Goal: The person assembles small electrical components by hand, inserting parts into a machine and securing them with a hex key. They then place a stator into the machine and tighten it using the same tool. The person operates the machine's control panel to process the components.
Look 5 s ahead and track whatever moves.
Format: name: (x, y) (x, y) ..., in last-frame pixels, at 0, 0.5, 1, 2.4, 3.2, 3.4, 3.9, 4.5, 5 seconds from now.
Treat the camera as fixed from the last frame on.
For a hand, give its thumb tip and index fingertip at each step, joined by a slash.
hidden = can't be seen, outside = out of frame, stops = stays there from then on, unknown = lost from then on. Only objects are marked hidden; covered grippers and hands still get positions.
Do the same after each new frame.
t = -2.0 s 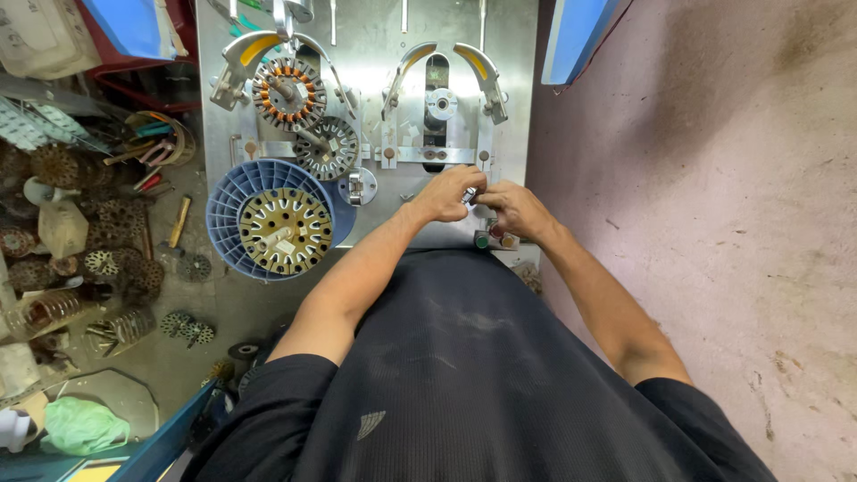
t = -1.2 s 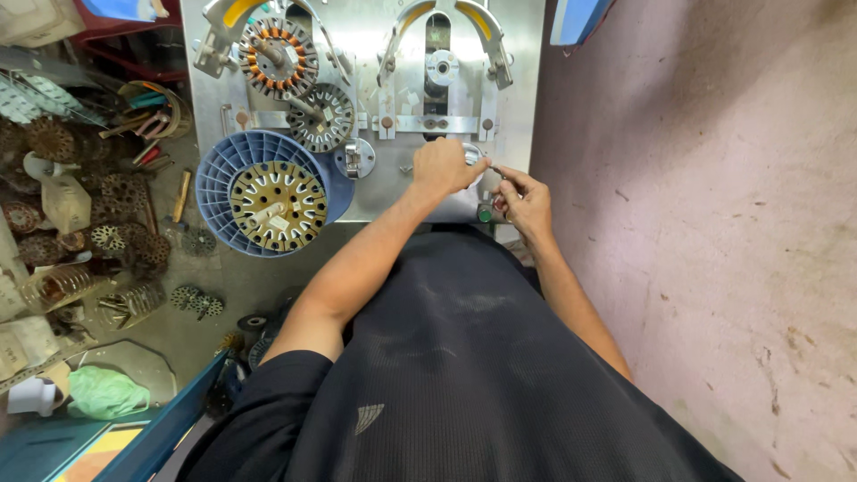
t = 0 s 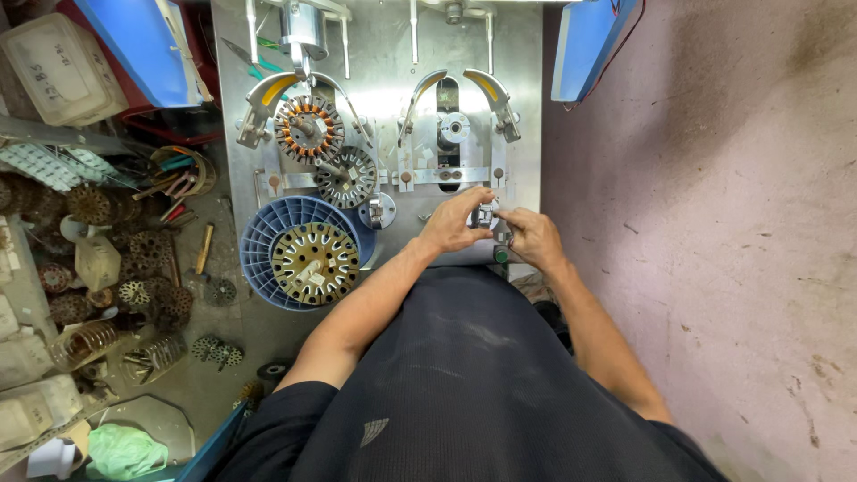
round steel fixture with raised block: (483, 217) (485, 208) (484, 209) (483, 207) (487, 206) (478, 193) stops
L-shaped hex key: (506, 218) (520, 180) (508, 205) (508, 200) (531, 204) (525, 205) (509, 192) stops
left hand: (491, 235)/(490, 195) (490, 230)/(490, 189) (489, 228)/(487, 190) (490, 228)/(487, 189) (488, 224)/(479, 198) (493, 193)/(467, 197) (486, 216)/(485, 180) stops
right hand: (515, 227)/(497, 212) (521, 184)/(520, 177) (511, 204)/(509, 201) (502, 203)/(500, 197) (535, 199)/(539, 202) (527, 201)/(533, 203) (503, 188)/(512, 194) (491, 198)/(510, 180) (495, 188)/(495, 182)

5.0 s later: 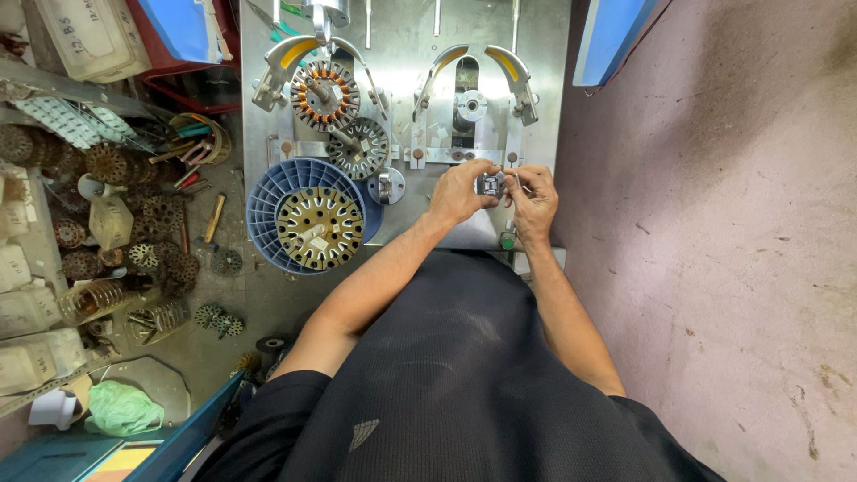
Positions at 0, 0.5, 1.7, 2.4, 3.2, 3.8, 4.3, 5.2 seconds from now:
left hand: (496, 204)/(496, 168) (497, 205)/(494, 170) (495, 205)/(498, 167) (471, 198)/(465, 177) (472, 191)/(468, 167) (468, 160)/(468, 151) (469, 115)/(460, 113) (435, 217)/(446, 196)
right hand: (508, 178)/(508, 172) (500, 184)/(518, 169) (515, 178)/(507, 173) (524, 181)/(524, 173) (499, 193)/(512, 184) (510, 173)/(512, 166) (477, 109)/(477, 106) (480, 180)/(494, 165)

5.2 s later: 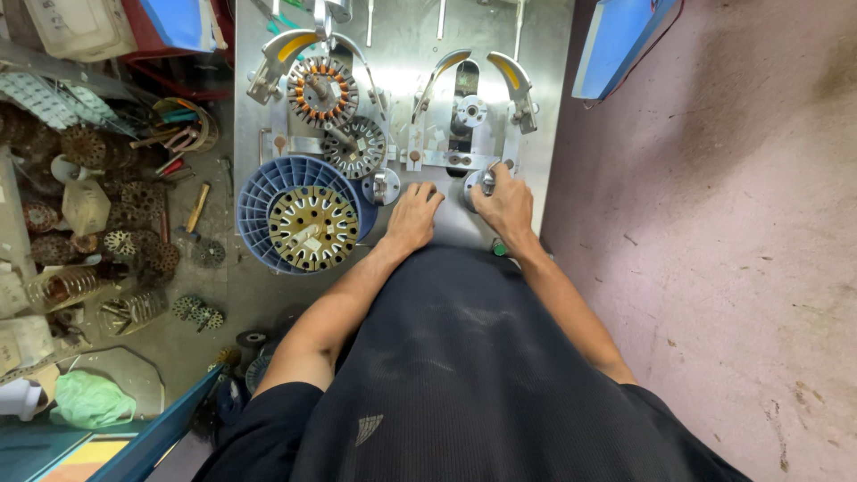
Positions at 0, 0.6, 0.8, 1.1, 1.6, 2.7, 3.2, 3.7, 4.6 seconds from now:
round steel fixture with raised block: (382, 186) (382, 186) hidden hidden hidden (385, 199) (441, 201) (454, 206) (472, 198)
left hand: (428, 219)/(440, 198) (411, 219)/(415, 196) (400, 202)/(400, 181) (388, 198)/(388, 178) (385, 195)/(390, 171) (389, 201)/(373, 204) (438, 222)/(430, 209) (448, 226)/(442, 217) (463, 215)/(455, 205)

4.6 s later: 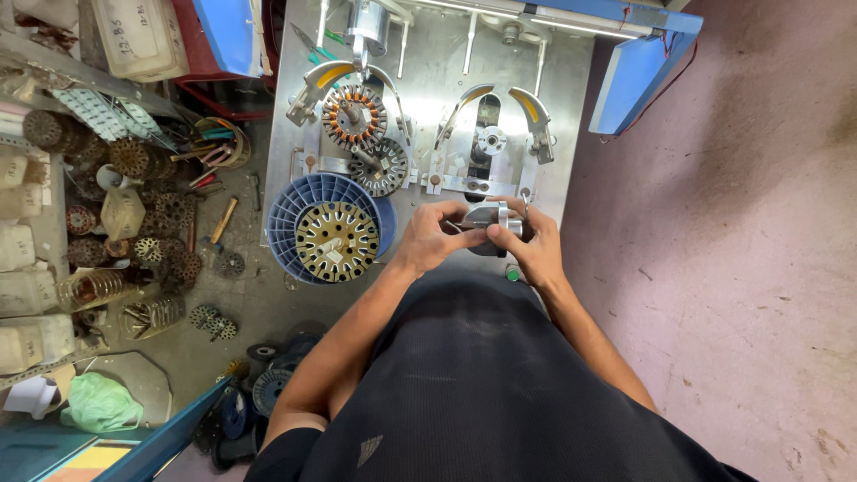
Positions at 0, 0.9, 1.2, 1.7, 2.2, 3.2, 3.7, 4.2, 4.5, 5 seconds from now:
round steel fixture with raised block: (494, 220) (502, 216) (510, 206) (510, 210) (504, 211) stops
L-shaped hex key: hidden hidden hidden hidden hidden hidden hidden (543, 223) (534, 224) (523, 230)
left hand: (485, 235)/(478, 226) (496, 235)/(487, 226) (503, 226)/(489, 219) (516, 218)/(498, 209) (514, 219)/(491, 214) (488, 213)/(490, 202) (489, 212)/(489, 198) (479, 185)/(472, 168) (491, 150)/(486, 138) (482, 150)/(476, 148)
right hand: (491, 227)/(491, 203) (501, 227)/(499, 202) (511, 217)/(508, 198) (513, 219)/(511, 209) (510, 218)/(507, 212) (512, 215)/(507, 211) (512, 217)/(510, 212) (538, 222)/(546, 215) (527, 228)/(539, 216) (521, 160)/(526, 149)

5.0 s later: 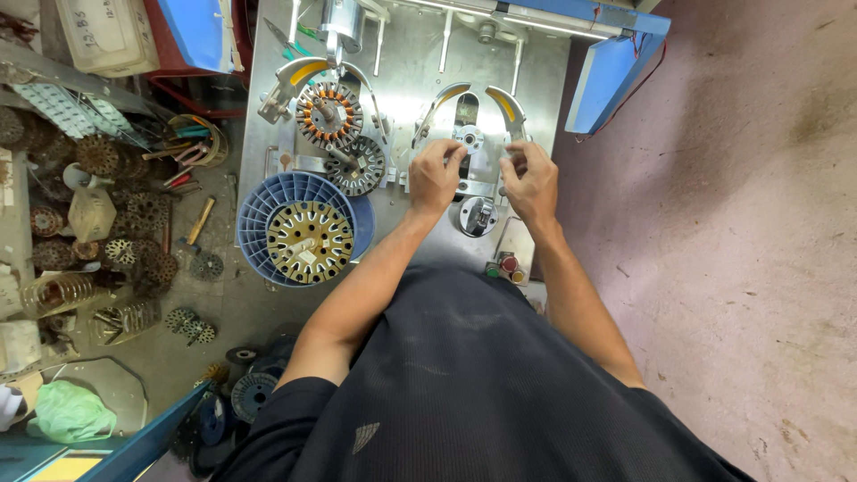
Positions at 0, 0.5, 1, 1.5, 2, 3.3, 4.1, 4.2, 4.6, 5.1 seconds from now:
L-shaped hex key: (506, 230) (506, 230) (506, 230) hidden hidden hidden (514, 213) (511, 217) (535, 211) (524, 210)
left hand: (464, 151)/(458, 150) (465, 207)/(460, 207) (468, 214)/(467, 211) (473, 214)/(470, 208) (472, 214)/(463, 202) (494, 236)/(496, 192) stops
right hand: (503, 161)/(508, 151) (477, 139)/(482, 134) (496, 154)/(497, 150) (512, 225)/(511, 221) (499, 222)/(508, 217) (498, 216)/(505, 207) (501, 220)/(511, 224) (501, 227)/(509, 229) (531, 213)/(535, 207) (507, 217)/(511, 212)

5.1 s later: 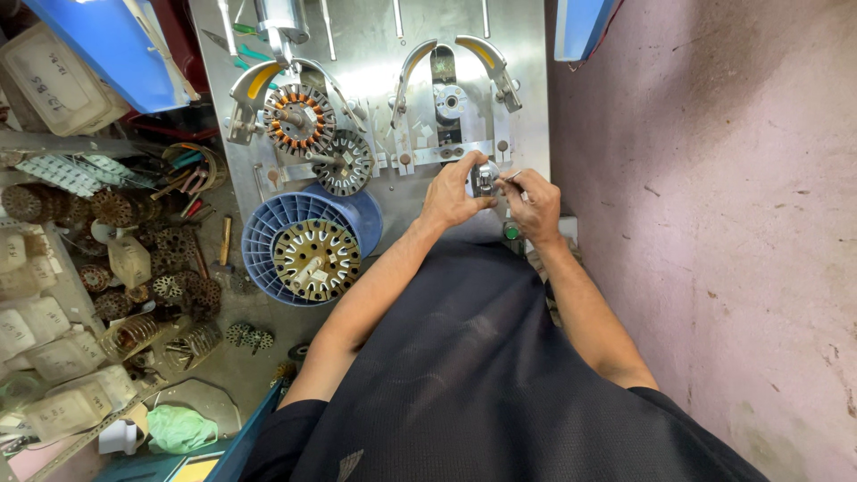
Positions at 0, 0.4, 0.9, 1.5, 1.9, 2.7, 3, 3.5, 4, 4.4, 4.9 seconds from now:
L-shaped hex key: (512, 177) (508, 178) (515, 180) (514, 181) (518, 187) (532, 185) (518, 180) (502, 182) (497, 186) (491, 189) (489, 187)
left hand: (496, 204)/(482, 160) (497, 202)/(482, 161) (496, 204)/(482, 162) (500, 204)/(482, 162) (499, 204)/(481, 163) (492, 208)/(474, 165) (496, 191)/(462, 197) (483, 209)/(472, 172) stops
right hand: (502, 179)/(504, 173) (492, 179)/(501, 168) (494, 183)/(503, 174) (493, 187)/(502, 177) (497, 185)/(498, 178) (519, 181)/(518, 172) (524, 177)/(527, 170) (501, 188)/(503, 181) (483, 188)/(490, 183) stops

